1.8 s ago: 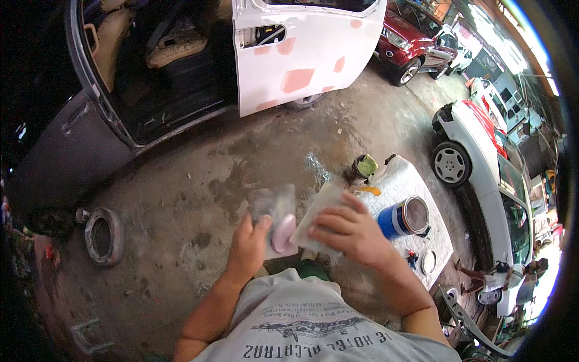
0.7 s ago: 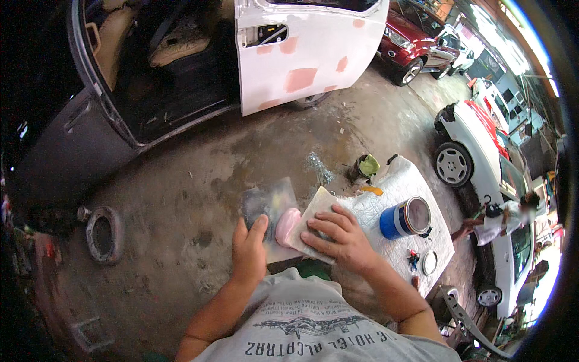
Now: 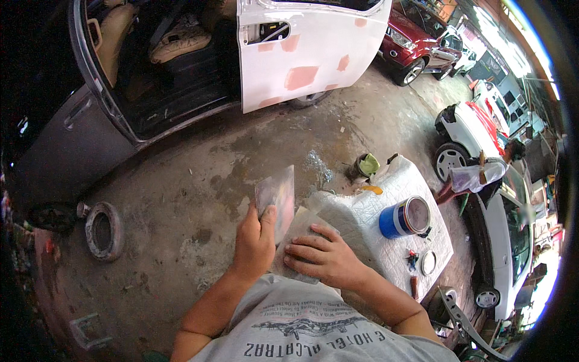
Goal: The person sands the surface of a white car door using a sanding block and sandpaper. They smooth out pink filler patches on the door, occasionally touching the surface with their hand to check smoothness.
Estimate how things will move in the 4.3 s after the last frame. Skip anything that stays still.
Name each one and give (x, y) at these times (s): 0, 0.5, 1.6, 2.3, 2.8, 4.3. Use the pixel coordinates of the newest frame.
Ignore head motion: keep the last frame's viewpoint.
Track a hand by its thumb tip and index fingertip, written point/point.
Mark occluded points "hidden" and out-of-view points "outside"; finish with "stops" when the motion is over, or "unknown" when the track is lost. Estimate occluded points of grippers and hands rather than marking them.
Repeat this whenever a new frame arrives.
dark metal spreader plate with pink filler blob: (276, 199) (278, 216) (271, 188) (269, 214) (285, 209) (235, 204)
pale metal filler spreader: (301, 243) (311, 223) (308, 239) (332, 212) (311, 228) (304, 197)
left hand: (269, 209)/(270, 202) (268, 215)/(270, 207) (266, 200)/(266, 192) (261, 213)/(264, 206) (279, 215)/(280, 204) (219, 198)/(229, 196)
right hand: (309, 267)/(289, 259) (315, 247)/(306, 229) (317, 259)/(299, 249) (336, 235)/(318, 222) (316, 252)/(298, 240) (306, 192)/(306, 184)

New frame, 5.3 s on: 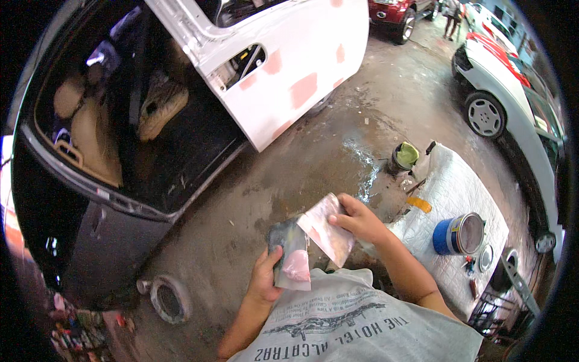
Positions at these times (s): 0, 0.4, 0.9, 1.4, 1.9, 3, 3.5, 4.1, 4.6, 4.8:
dark metal spreader plate with pink filler blob: (289, 254) (279, 236) (259, 217) (254, 225) (245, 222) (248, 206) (255, 213) (250, 216) (238, 193) (244, 206)
pale metal filler spreader: (327, 229) (334, 240) (283, 246) (280, 221) (272, 257) (270, 247) (280, 231) (298, 214) (280, 240) (269, 242)
left hand: (278, 246)/(287, 240) (270, 231)/(277, 223) (251, 219)/(258, 211) (246, 229)/(254, 219) (235, 226)/(241, 217) (241, 214)/(246, 206) (243, 213)/(251, 203) (242, 216)/(248, 204) (230, 206)/(234, 195) (236, 208)/(243, 196)
right hand: (330, 219)/(329, 209) (345, 237)/(343, 218) (285, 263)/(270, 246) (291, 242)/(269, 230) (279, 281)/(256, 269) (280, 269)/(260, 261) (287, 252)/(270, 233) (304, 241)/(280, 228) (289, 266)/(267, 255) (277, 268)/(254, 257)

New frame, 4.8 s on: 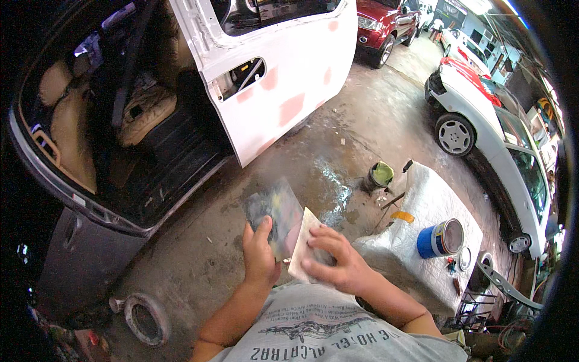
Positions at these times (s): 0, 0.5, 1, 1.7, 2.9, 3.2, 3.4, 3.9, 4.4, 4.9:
dark metal spreader plate with pink filler blob: (274, 215) (276, 226) (287, 215) (281, 231) (254, 210) (247, 232) (230, 227) (236, 224) (286, 168) (343, 118)
pale metal filler spreader: (311, 249) (335, 217) (315, 241) (340, 213) (286, 257) (280, 245) (286, 253) (283, 229) (313, 128) (373, 134)
left hand: (268, 217)/(271, 206) (263, 227)/(264, 215) (281, 224)/(282, 213) (270, 228)/(271, 217) (243, 213)/(246, 206) (237, 229)/(243, 223) (215, 222)/(223, 214) (226, 214)/(237, 214) (281, 154)/(289, 158) (340, 111)/(343, 115)
right hand: (316, 274)/(301, 264) (336, 247)/(317, 237) (318, 265)/(301, 257) (341, 232)/(328, 218) (285, 281)/(274, 266) (283, 264)/(267, 246) (293, 271)/(279, 252) (290, 220)/(294, 215) (319, 120)/(318, 121) (379, 131)/(377, 131)

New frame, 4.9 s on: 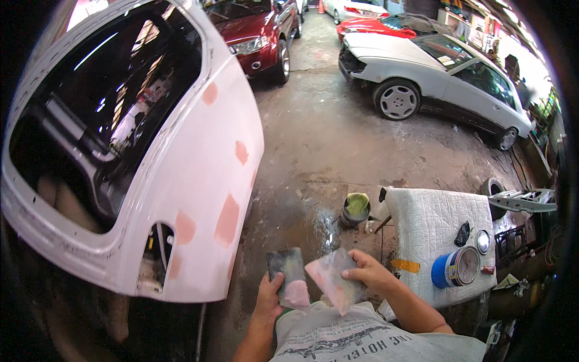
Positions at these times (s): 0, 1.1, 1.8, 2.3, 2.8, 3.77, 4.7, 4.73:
dark metal spreader plate with pink filler blob: (289, 277) (277, 132) (277, 132) (260, 165) (253, 170) (251, 179) (273, 210) (274, 210)
pale metal filler spreader: (336, 279) (323, 151) (270, 132) (256, 153) (253, 152) (246, 159) (261, 197) (263, 198)
left hand: (280, 274)/(286, 266) (267, 130)/(269, 131) (269, 128)/(269, 132) (250, 159)/(253, 164) (244, 164)/(247, 168) (243, 176)/(244, 176) (267, 212)/(269, 211) (267, 212)/(269, 211)
right hand: (343, 275)/(339, 264) (324, 156)/(323, 145) (292, 123)/(284, 133) (343, 197)/(339, 210) (351, 205)/(346, 219) (341, 194)/(346, 208) (234, 120)/(236, 107) (231, 115)/(233, 102)

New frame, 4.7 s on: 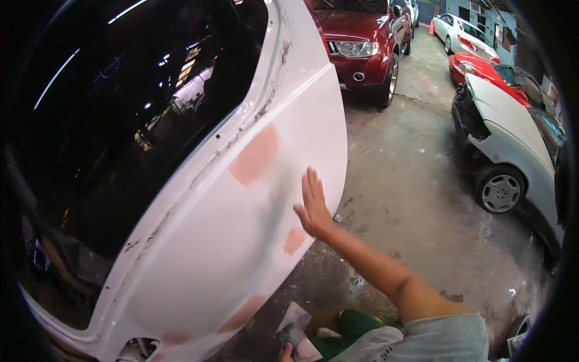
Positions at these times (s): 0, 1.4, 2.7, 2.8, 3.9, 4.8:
dark metal spreader plate with pink filler blob: (299, 343) (293, 321) (288, 326) (288, 326) (290, 324) (297, 298)
pale metal filler spreader: (295, 319) (289, 303) (284, 309) (284, 308) (282, 302) (329, 264)
left hand: (289, 344)/(293, 339) (288, 325)/(290, 321) (284, 331)/(285, 326) (285, 331)/(286, 326) (282, 326)/(284, 322) (288, 302)/(287, 296)
right hand: (294, 203)/(308, 173) (267, 209)/(284, 183) (242, 280)/(244, 259) (243, 282)/(243, 262) (292, 278)/(286, 260) (331, 272)/(329, 262)

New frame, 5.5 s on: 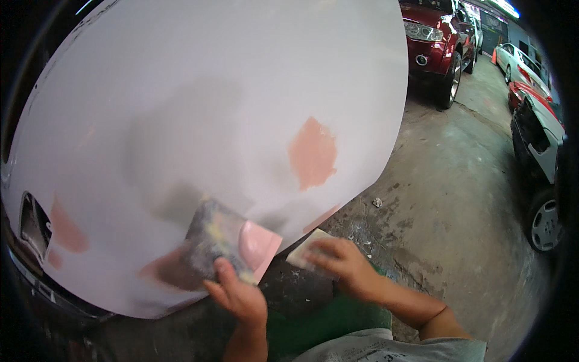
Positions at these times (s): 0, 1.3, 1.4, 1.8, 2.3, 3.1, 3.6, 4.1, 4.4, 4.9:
dark metal spreader plate with pink filler blob: (232, 244) (277, 295) (281, 296) (284, 296) (284, 298) (289, 300) (286, 299) (281, 256) (277, 240) (266, 287)
pale metal filler spreader: (313, 252) (321, 90) (319, 54) (305, 54) (316, 49) (318, 47) (308, 73) (348, 217) (328, 257) (331, 128)
left hand: (219, 260)/(209, 251) (269, 299)/(267, 294) (271, 299)/(271, 295) (278, 303)/(273, 295) (277, 306)/(271, 297) (285, 309)/(278, 299) (280, 306)/(274, 296) (261, 258)/(267, 240) (265, 243)/(268, 229) (247, 288)/(250, 276)
right hand: (326, 266)/(309, 252) (337, 107)/(305, 91) (329, 72)/(297, 54) (317, 73)/(284, 54) (320, 68)/(290, 50) (327, 63)/(296, 46) (315, 93)/(289, 74) (347, 230)/(329, 204) (334, 276)/(313, 265) (343, 117)/(340, 111)

